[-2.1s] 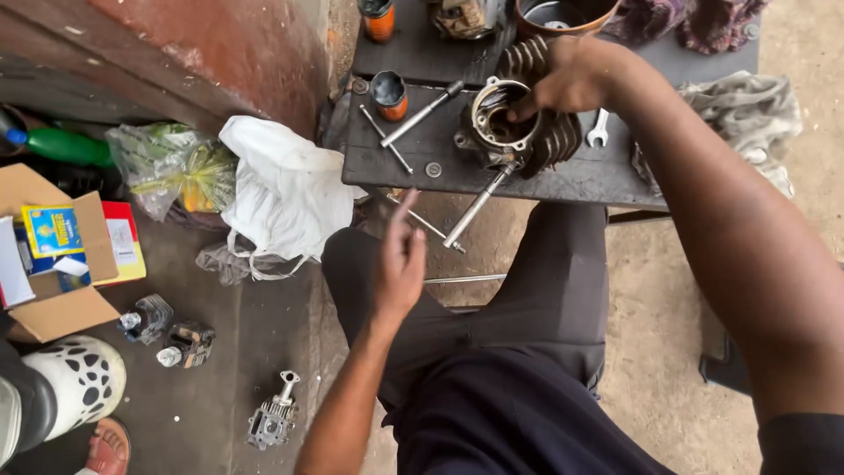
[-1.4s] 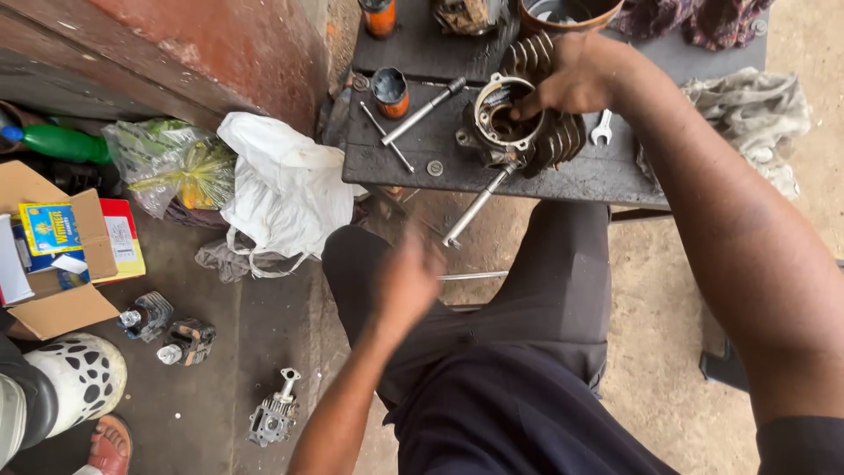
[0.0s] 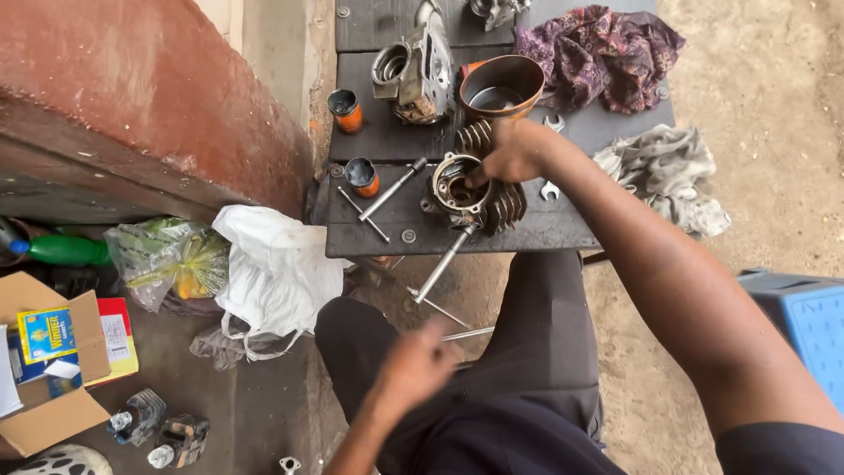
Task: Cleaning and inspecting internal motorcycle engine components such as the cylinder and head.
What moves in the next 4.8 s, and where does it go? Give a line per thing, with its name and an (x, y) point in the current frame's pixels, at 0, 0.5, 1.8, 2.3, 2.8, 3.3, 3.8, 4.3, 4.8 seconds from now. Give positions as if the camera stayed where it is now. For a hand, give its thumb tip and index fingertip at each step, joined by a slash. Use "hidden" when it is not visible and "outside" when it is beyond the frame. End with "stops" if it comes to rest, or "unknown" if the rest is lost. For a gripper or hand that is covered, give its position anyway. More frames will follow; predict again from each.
dark finned cylinder head: (475, 182) (475, 182) (470, 187) (474, 202) (474, 183) (482, 177) stops
large T-handle socket wrench: (439, 269) (440, 267) (439, 273) (439, 288) (439, 271) (447, 268) (448, 266) (445, 263) (465, 260)
left hand: (454, 345)/(452, 327) (406, 302)/(413, 286) (424, 325)/(423, 320) (453, 366)/(449, 346) (399, 313)/(398, 271) (457, 346)/(456, 327) (404, 299)/(407, 267) (442, 330)/(435, 293) (461, 276)/(473, 287)
right hand: (472, 185)/(506, 161) (470, 187)/(496, 169) (465, 191)/(497, 175) (470, 192)/(479, 126) (470, 189)/(486, 168) (474, 181)/(485, 140) (477, 186)/(495, 166) (467, 180)/(483, 132) (478, 166)/(505, 111)

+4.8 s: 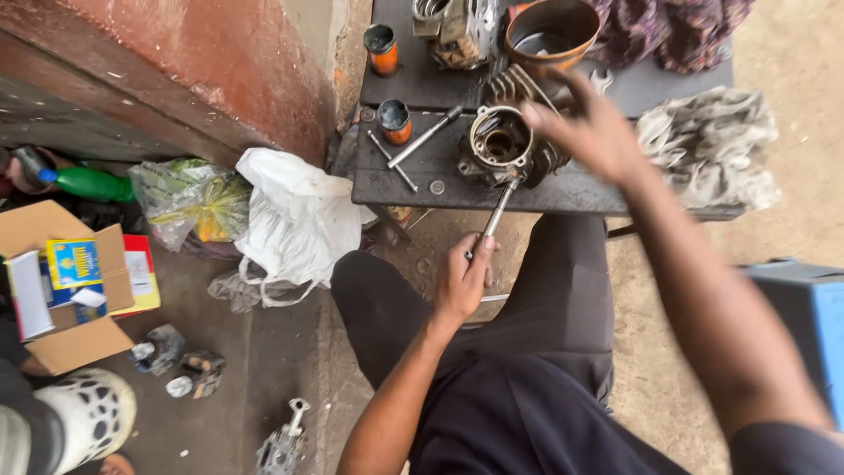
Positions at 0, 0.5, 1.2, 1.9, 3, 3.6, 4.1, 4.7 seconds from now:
dark finned cylinder head: (514, 132) (530, 141) (529, 134) (511, 143) stops
large T-handle socket wrench: (493, 222) (496, 215) (490, 208) (466, 222) (467, 220) (466, 208) (453, 210) (463, 211)
left hand: (488, 237)/(498, 250) (497, 232)/(509, 234) (481, 233)/(467, 222) (458, 289)/(447, 291) (463, 276)/(446, 219) (464, 282)/(457, 222) (398, 249)/(395, 207) (432, 240)/(433, 218)
right hand: (520, 120)/(553, 62) (510, 122)/(524, 93) (493, 146)/(550, 83) (481, 149)/(534, 111) (486, 153)/(538, 116) (484, 149)/(534, 124) (481, 148)/(531, 127) (485, 149)/(546, 103)

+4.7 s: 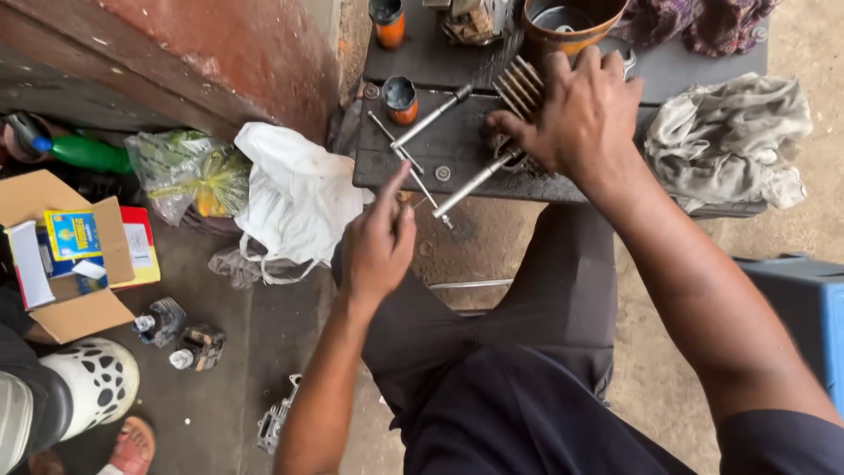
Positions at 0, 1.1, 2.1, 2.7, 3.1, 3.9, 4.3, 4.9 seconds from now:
dark finned cylinder head: (533, 115) (532, 111) (529, 113) (526, 108) (522, 108) (515, 113) (510, 113) (500, 110)
large T-handle socket wrench: (471, 186) (473, 185) (476, 187) (465, 179) (470, 180) (472, 191) (473, 192) (462, 205)
left hand: (437, 216)/(438, 193) (464, 277)/(467, 246) (460, 278)/(476, 229) (423, 206)/(430, 179) (439, 215)/(443, 198) (446, 214)/(454, 201) (459, 216)/(478, 225) (456, 228)/(450, 215)
right hand: (497, 119)/(569, 70) (498, 125)/(559, 83) (493, 126)/(556, 90) (491, 119)/(551, 94) (490, 119)/(551, 92) (483, 126)/(539, 90) (477, 127)/(528, 93) (476, 140)/(517, 90)

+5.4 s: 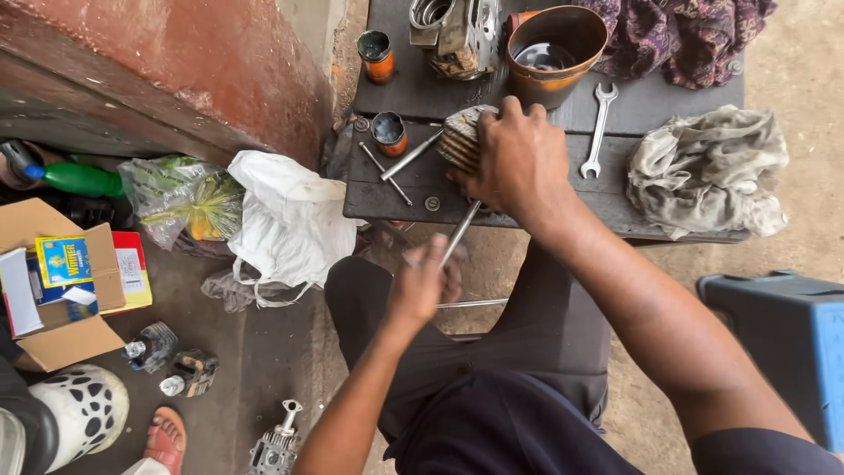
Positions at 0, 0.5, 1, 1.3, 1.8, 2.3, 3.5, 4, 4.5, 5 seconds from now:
dark finned cylinder head: (481, 153) (486, 143) (501, 141) (502, 143) (505, 146) (504, 138) (504, 148) (499, 142) stops
large T-handle socket wrench: (456, 236) (462, 228) (461, 219) (457, 223) (463, 225) (456, 218) stops
left hand: (441, 238)/(462, 261) (439, 251)/(448, 249) (470, 284)/(440, 243) (413, 273)/(406, 229) (485, 332)/(490, 325) (420, 276)/(416, 246) (423, 263)/(425, 229) (444, 301)/(440, 283) (436, 261)/(440, 225) (417, 266)/(414, 219)
right hand: (458, 180)/(496, 130) (458, 169)/(496, 109) (468, 150)/(521, 120) (466, 155)/(518, 126) (472, 158)/(525, 131) (469, 151)/(523, 117) (469, 160)/(528, 139) (468, 155)/(525, 127) (469, 152)/(529, 136) (475, 154)/(528, 118)

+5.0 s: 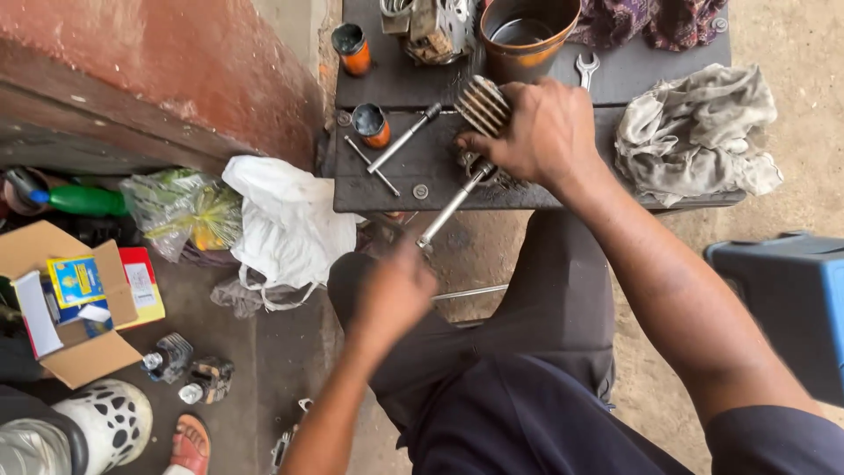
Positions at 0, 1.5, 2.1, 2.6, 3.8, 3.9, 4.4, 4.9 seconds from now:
left hand: (414, 260)/(409, 214) (442, 307)/(432, 289) (419, 278)/(416, 252) (453, 290)/(461, 249) (426, 286)/(424, 268) (477, 318)/(493, 283) (393, 237)/(397, 222) (473, 315)/(484, 275)
right hand: (464, 144)/(516, 105) (467, 153)/(517, 114) (468, 158)/(518, 124) (453, 163)/(513, 117) (463, 153)/(508, 119) (462, 154)/(507, 108) stops

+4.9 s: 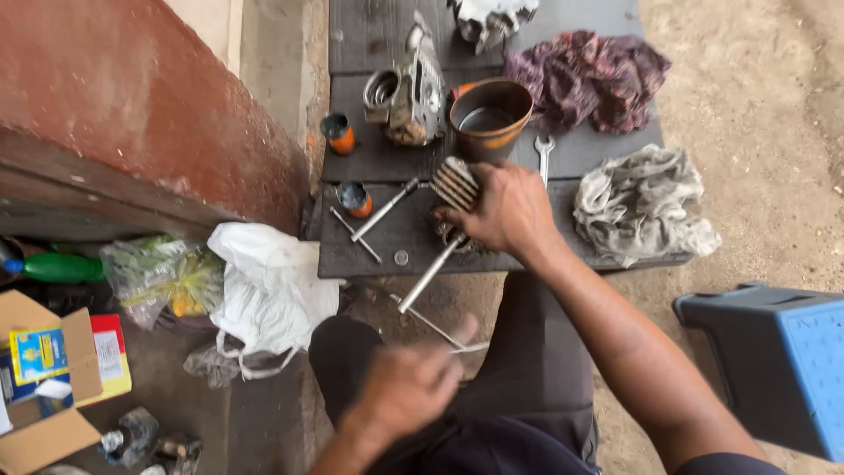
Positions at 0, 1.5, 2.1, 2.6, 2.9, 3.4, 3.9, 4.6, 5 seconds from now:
dark finned cylinder head: (468, 203) (469, 196) (469, 201) (475, 191) (474, 191) (469, 196) (468, 196) (465, 188) (436, 204)
left hand: (458, 365)/(467, 325) (382, 292)/(393, 264) (401, 312)/(403, 296) (437, 350)/(432, 321) (411, 327)/(414, 292) (418, 331)/(420, 312) (401, 324)/(405, 303) (407, 298)/(403, 275) (410, 295)/(438, 307)
right hand: (441, 215)/(479, 173) (436, 207)/(476, 145) (444, 207)/(482, 155) (449, 200)/(488, 146) (449, 201)/(487, 150) (447, 207)/(485, 152) (443, 204)/(483, 159) (436, 215)/(463, 143) (422, 233)/(420, 167)

